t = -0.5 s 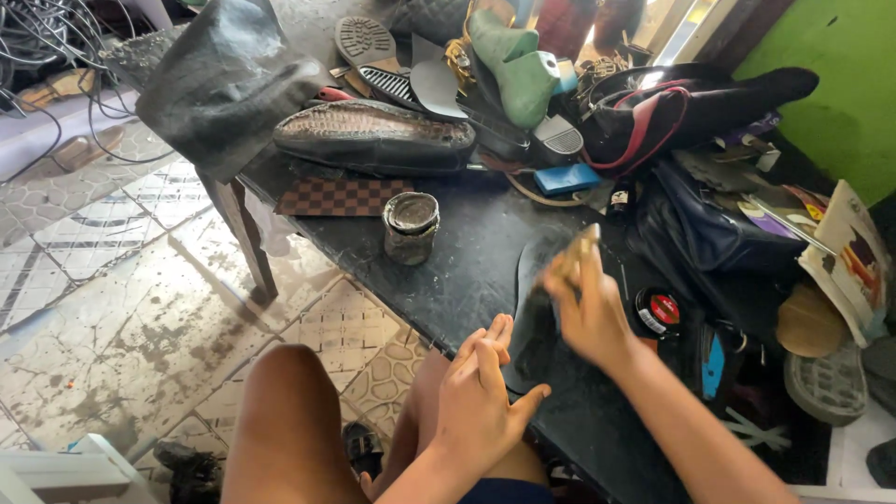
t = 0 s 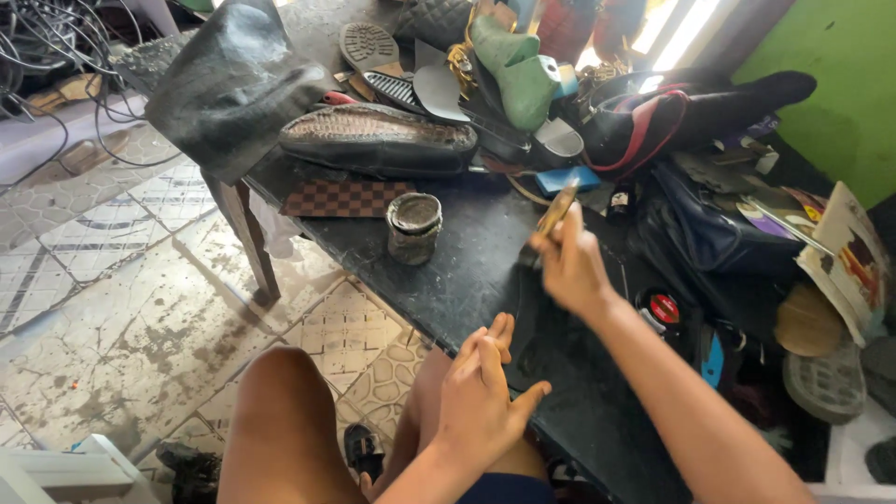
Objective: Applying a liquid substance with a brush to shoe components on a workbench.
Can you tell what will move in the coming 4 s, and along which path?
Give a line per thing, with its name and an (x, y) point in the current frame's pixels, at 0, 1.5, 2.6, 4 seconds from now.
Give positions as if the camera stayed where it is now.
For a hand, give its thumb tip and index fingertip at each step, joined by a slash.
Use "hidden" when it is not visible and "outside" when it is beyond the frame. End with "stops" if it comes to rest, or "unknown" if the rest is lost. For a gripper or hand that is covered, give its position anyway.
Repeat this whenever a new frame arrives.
wooden-handled shoe brush: (552, 221) (552, 341) (586, 355) (615, 253)
dark grey shoe insole: (532, 316) (534, 306) (528, 311) (511, 314)
left hand: (543, 390)/(502, 334) (536, 386)/(480, 321) (483, 273)/(536, 227) (490, 380)/(442, 301)
right hand: (536, 233)/(549, 211) (542, 341)/(552, 329) (567, 363)/(577, 350) (590, 255)/(608, 248)

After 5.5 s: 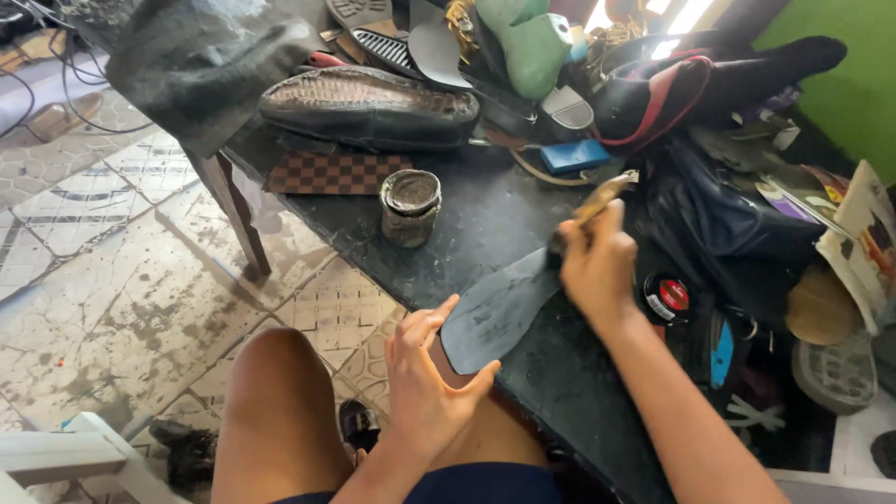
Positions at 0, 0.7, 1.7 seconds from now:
wooden-handled shoe brush: (592, 210) (610, 222) (616, 246)
right hand: (556, 225)/(575, 219) (571, 244)/(595, 226) (583, 259)/(604, 249)

